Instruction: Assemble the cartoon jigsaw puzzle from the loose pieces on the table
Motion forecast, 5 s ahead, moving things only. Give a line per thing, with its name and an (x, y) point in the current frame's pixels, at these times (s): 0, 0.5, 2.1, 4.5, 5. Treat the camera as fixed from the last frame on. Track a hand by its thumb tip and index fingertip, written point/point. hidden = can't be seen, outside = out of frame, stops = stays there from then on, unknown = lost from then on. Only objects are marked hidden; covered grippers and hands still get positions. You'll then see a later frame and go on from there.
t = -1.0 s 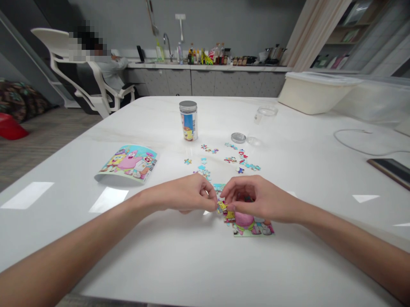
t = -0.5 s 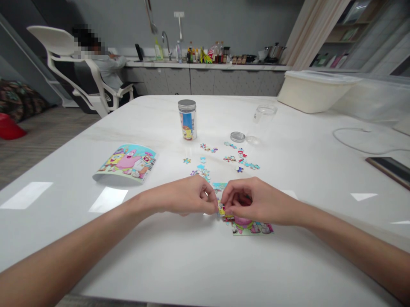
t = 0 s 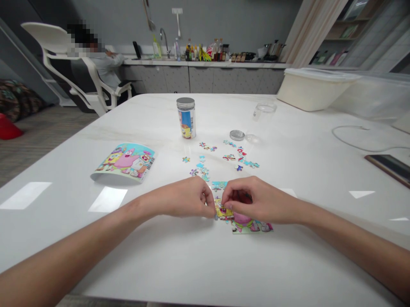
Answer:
left hand: (212, 215)/(210, 217) (210, 219)/(213, 224) (210, 214)/(219, 222) (209, 216)/(220, 228) (207, 212)/(221, 217)
right hand: (228, 209)/(226, 213) (233, 211)/(230, 221) (240, 218)/(237, 230) stops

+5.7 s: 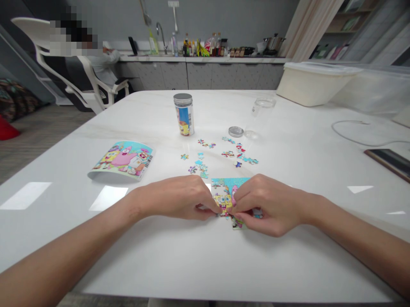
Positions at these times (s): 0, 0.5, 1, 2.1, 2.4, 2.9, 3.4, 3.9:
left hand: (209, 210)/(217, 225) (207, 210)/(219, 225) (206, 210)/(218, 213) (209, 210)/(219, 222) (207, 209)/(219, 222) (207, 219)/(209, 227) (211, 220)/(215, 215) (208, 218)/(207, 214)
right hand: (239, 215)/(240, 226) (239, 215)/(242, 226) (240, 215)/(241, 226) (243, 216)/(248, 226) (244, 216)/(252, 226) (241, 215)/(244, 227) (246, 216)/(254, 226) (246, 215)/(254, 226)

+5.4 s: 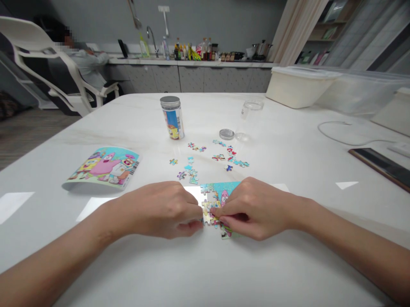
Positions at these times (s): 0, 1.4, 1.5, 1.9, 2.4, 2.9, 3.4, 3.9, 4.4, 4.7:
yellow cartoon-face puzzle section: (209, 215) (208, 201) (208, 198) (213, 188) (216, 185) (218, 184) (219, 184) (219, 184) (212, 200) (211, 201)
small yellow puzzle piece: hidden hidden hidden hidden hidden hidden hidden hidden (201, 195) (199, 207)
left hand: (200, 219)/(193, 225) (202, 201)/(200, 206) (204, 199)/(200, 204) (207, 193)/(204, 196) (200, 200)/(206, 204) (199, 216)/(212, 214) (202, 220)/(209, 215) (205, 221)/(205, 221) (189, 193)/(182, 203) (189, 210)/(179, 220)
right hand: (231, 220)/(241, 227) (228, 218)/(238, 228) (226, 216)/(232, 226) (214, 189)/(228, 210) (213, 186)/(222, 198) (216, 188)/(231, 199) (217, 189)/(229, 200) (218, 189)/(232, 197) (212, 207)/(226, 217) (213, 204)/(233, 221)

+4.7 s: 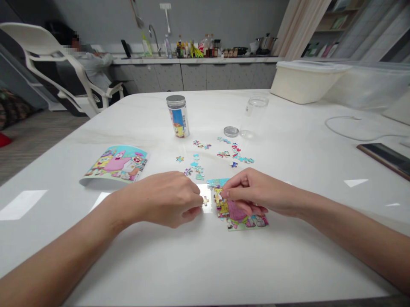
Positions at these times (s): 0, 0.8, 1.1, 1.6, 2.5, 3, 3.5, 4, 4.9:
yellow cartoon-face puzzle section: (218, 195) (218, 193) (216, 190) (219, 196) (216, 195) (218, 200) (218, 184) (217, 193) (217, 198)
small yellow puzzle piece: (206, 201) (204, 200) (204, 200) (204, 200) (204, 200) (200, 197) (197, 195) (212, 195) (211, 203)
left hand: (196, 204)/(187, 213) (214, 200)/(222, 190) (211, 198)/(220, 187) (212, 213)/(215, 205) (207, 209)/(208, 205) (212, 207)/(211, 203) (197, 199)/(195, 196) (218, 190)/(216, 195) (214, 194)/(209, 201)
right hand: (220, 198)/(239, 214) (226, 194)/(235, 211) (233, 190)/(221, 198) (235, 187)/(219, 190) (238, 198)/(225, 208) (219, 203)/(224, 214) (220, 183)/(217, 189) (217, 193)/(220, 188) (230, 198)/(226, 204)

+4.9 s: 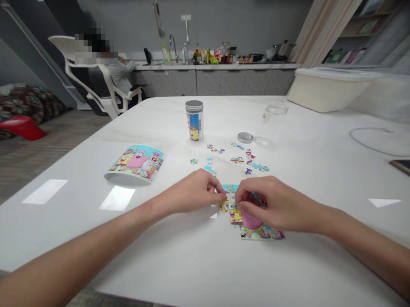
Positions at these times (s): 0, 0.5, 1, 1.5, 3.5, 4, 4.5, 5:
left hand: (227, 199)/(222, 206) (227, 206)/(225, 202) (221, 208)/(223, 220) (223, 210)/(225, 210) (222, 214)/(228, 222) (220, 209)/(216, 218) (219, 206)/(224, 211) (219, 205)/(222, 207)
right hand: (244, 204)/(240, 211) (247, 220)/(240, 229) (247, 219)/(241, 231) (247, 220)/(244, 230) unknown

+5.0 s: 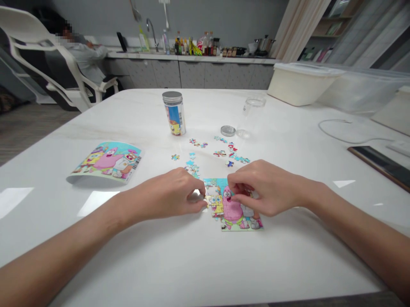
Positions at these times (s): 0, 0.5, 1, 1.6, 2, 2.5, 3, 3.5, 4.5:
left hand: (201, 201)/(204, 202) (202, 200)/(204, 201) (200, 199)/(202, 202) (201, 196)/(202, 201) (200, 196)/(202, 200) (200, 196)/(202, 201) (200, 197)/(202, 200) (200, 196)/(203, 200) (207, 208)/(207, 198)
right hand: (239, 196)/(244, 198) (238, 174)/(250, 180) (238, 176)/(250, 181) (238, 178)/(250, 183) (238, 179)/(249, 184) (238, 180)/(249, 185) (239, 181)/(249, 186) (237, 182)/(248, 188) (237, 209)/(238, 220)

